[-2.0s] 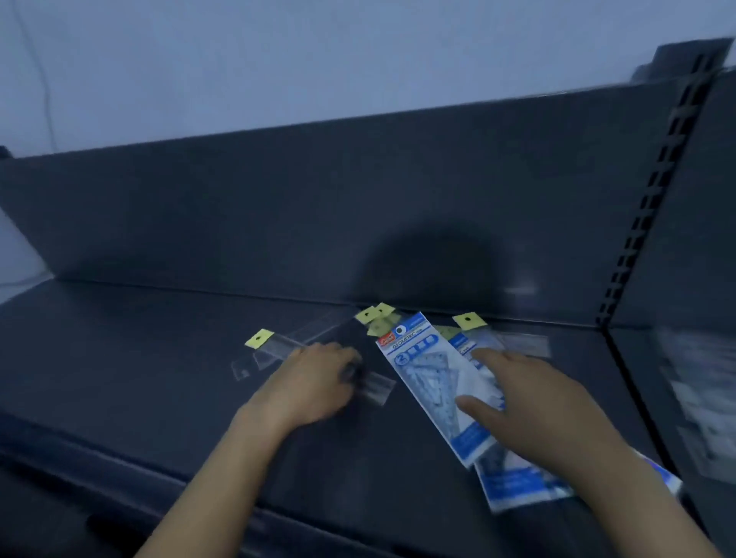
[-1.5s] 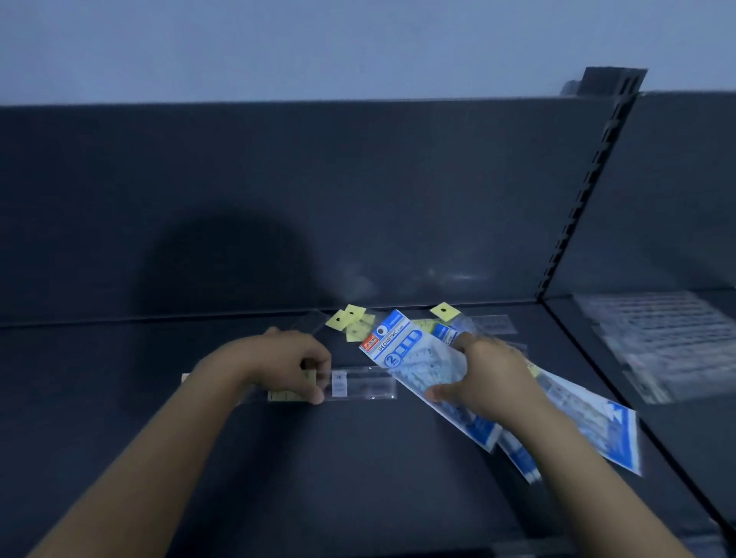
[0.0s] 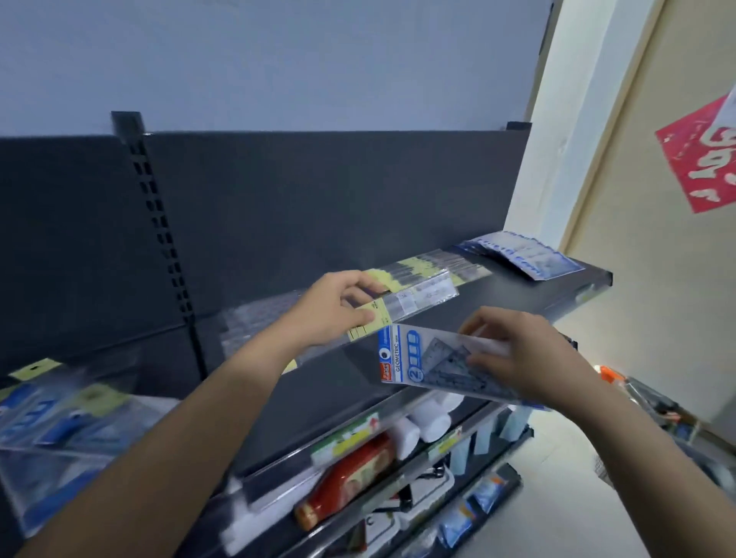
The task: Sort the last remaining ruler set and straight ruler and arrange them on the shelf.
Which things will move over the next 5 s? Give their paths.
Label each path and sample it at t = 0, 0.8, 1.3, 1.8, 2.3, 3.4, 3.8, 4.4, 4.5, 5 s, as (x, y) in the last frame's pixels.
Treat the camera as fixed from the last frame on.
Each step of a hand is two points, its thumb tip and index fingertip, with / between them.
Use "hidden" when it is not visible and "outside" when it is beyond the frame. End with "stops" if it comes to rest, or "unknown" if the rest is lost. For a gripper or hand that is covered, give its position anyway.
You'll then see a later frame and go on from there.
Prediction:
blue and white triangle ruler set pack: (454, 364) (529, 280) (537, 255) (598, 239) (591, 240) hidden hidden hidden hidden hidden
straight ruler in sleeve with yellow label: (370, 318) (451, 280) (447, 285) (447, 285) (447, 285) hidden hidden hidden hidden hidden
left hand: (372, 317)/(382, 295) (455, 280)/(455, 266) (500, 246)/(493, 252) (548, 258)/(536, 258) (536, 265)/(521, 266) (408, 325)/(302, 335) (203, 442)/(49, 491) outside outside outside
right hand: (467, 358)/(460, 342) (529, 286)/(530, 275) (528, 269)/(525, 260) (562, 256)/(561, 248) (551, 252)/(536, 239) (399, 312)/(375, 287) (214, 397)/(192, 370) outside outside outside

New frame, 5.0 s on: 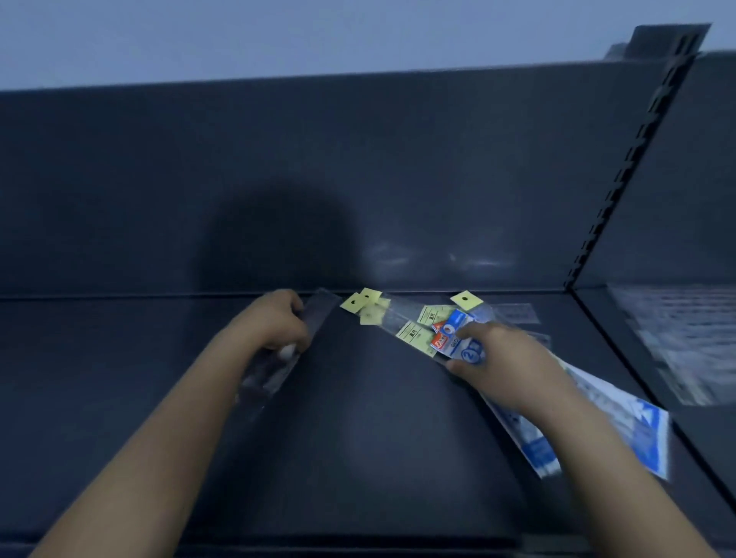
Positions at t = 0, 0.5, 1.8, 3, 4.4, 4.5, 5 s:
blue and white triangle ruler set pack: (504, 403) (510, 394) (514, 340) outside outside outside outside
clear straight ruler in plain sleeve: (285, 349) (367, 324) (447, 256) outside hidden hidden hidden
left hand: (302, 350)/(304, 318) (379, 317)/(384, 314) (463, 307)/(449, 291) outside outside outside outside
right hand: (445, 355)/(449, 325) (480, 364)/(492, 335) (511, 363)/(532, 328) outside outside outside outside

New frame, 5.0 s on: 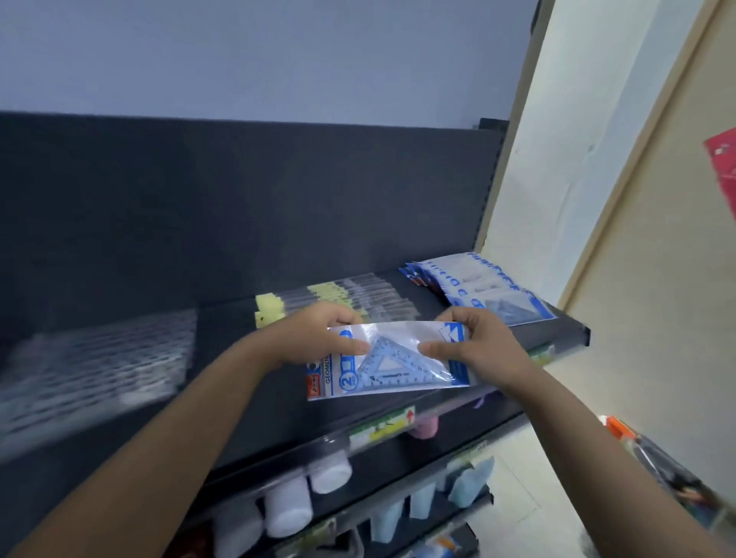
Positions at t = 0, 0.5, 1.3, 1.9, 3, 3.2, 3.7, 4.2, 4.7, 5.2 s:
blue and white triangle ruler set pack: (389, 360) (528, 318) (508, 303) (522, 302) hidden hidden hidden hidden hidden hidden
left hand: (369, 345)/(362, 347) (509, 307)/(502, 309) (496, 304)/(471, 290) (482, 296)/(426, 281) outside outside outside outside outside outside
right hand: (420, 348)/(437, 344) (553, 302)/(550, 294) (510, 288)/(498, 281) (489, 294)/(474, 282) outside outside outside outside outside outside

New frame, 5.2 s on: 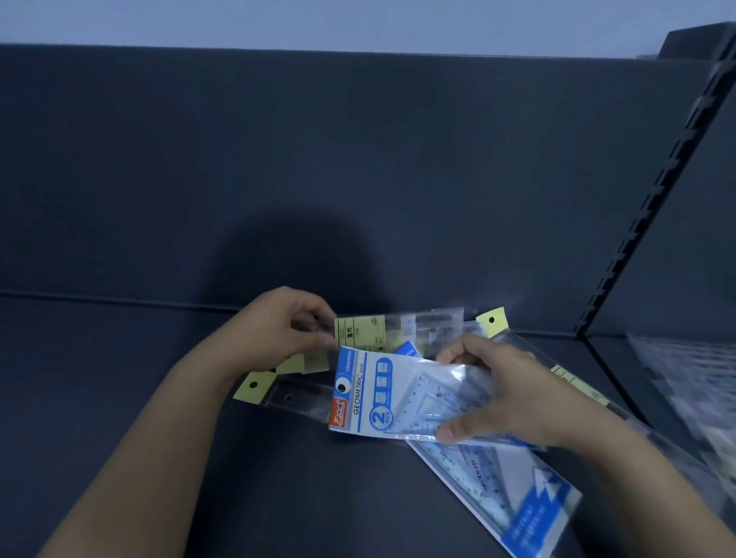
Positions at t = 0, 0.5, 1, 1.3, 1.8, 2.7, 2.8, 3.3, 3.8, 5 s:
blue and white triangle ruler set pack: (425, 399) (424, 370) (422, 380) (414, 368) (407, 359) (387, 409) (387, 409) (387, 409) (382, 400) (614, 429)
straight ruler in sleeve with yellow label: (360, 334) (358, 300) (379, 315) (405, 312) (390, 318) (375, 311) (376, 317) (366, 361) (332, 319) (415, 331)
left hand: (337, 345)/(339, 335) (330, 308)/(349, 298) (382, 322)/(373, 339) (410, 391)/(402, 327) (376, 359)/(370, 329) (336, 311)/(338, 291) (334, 315)/(337, 293) (337, 341)/(341, 324) (332, 317)/(339, 315) (416, 325)/(429, 322)
right hand: (437, 447)/(431, 365) (451, 379)/(441, 322) (444, 376)/(435, 351) (433, 370)/(429, 361) (455, 358)/(446, 360) (456, 389)/(452, 372) (442, 329)/(450, 319) (426, 376)/(424, 351) (397, 440)/(415, 384) (682, 433)/(660, 429)

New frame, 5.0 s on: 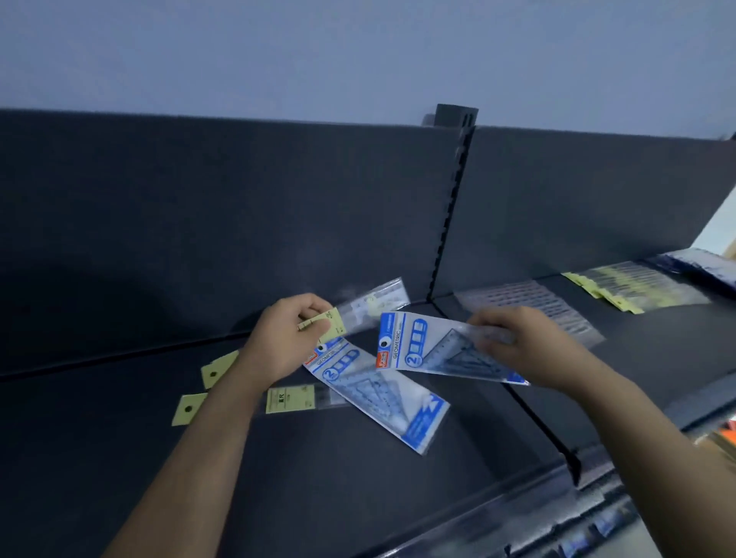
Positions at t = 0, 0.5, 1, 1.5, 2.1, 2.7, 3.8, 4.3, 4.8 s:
blue and white triangle ruler set pack: (449, 349) (675, 358) outside outside (710, 304) outside (735, 305) (723, 299) (723, 299)
straight ruler in sleeve with yellow label: (322, 326) (551, 312) (702, 294) (629, 313) (618, 313) (618, 313) (618, 313) hidden hidden
left hand: (324, 321)/(333, 316) (576, 312)/(589, 310) (707, 301)/(725, 299) (667, 300)/(680, 300) (710, 262)/(700, 281) outside outside/(727, 270) outside/(715, 264) outside/(725, 336)
right hand: (480, 341)/(470, 342) (697, 346)/(694, 347) outside outside (731, 288)/(725, 283) outside outside outside outside

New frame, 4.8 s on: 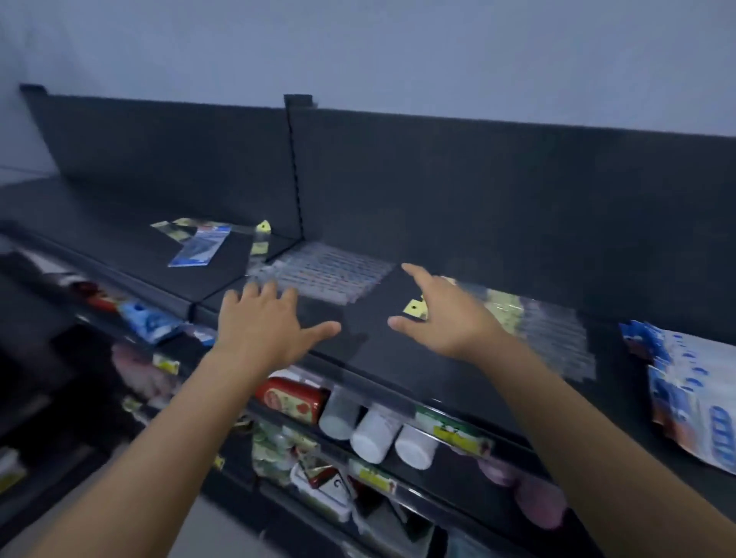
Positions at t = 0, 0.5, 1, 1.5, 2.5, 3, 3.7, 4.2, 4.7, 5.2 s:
blue and white triangle ruler set pack: (200, 245) (200, 245) (200, 245) (200, 245) (192, 252) (211, 251) (202, 246) (202, 221) (198, 227) (197, 238)
straight ruler in sleeve with yellow label: (213, 225) (213, 225) (213, 225) (213, 225) (210, 225) (193, 213) (194, 197) (194, 195) (195, 194) (189, 216)
left hand: (339, 322)/(292, 280) (140, 329)/(97, 317) (128, 262)/(99, 250) (173, 227)/(165, 217) (196, 224)/(209, 217) (186, 210)/(186, 210) (185, 195)/(187, 196) (184, 193)/(189, 194) (182, 193)/(189, 193) (183, 206)/(184, 203)
right hand: (386, 315)/(401, 256) (183, 304)/(203, 263) (156, 243)/(177, 225) (185, 222)/(200, 214) (172, 239)/(208, 231) (190, 247)/(217, 237) (197, 224)/(216, 221) (202, 212)/(203, 213) (201, 214)/(199, 213) (191, 233)/(200, 228)

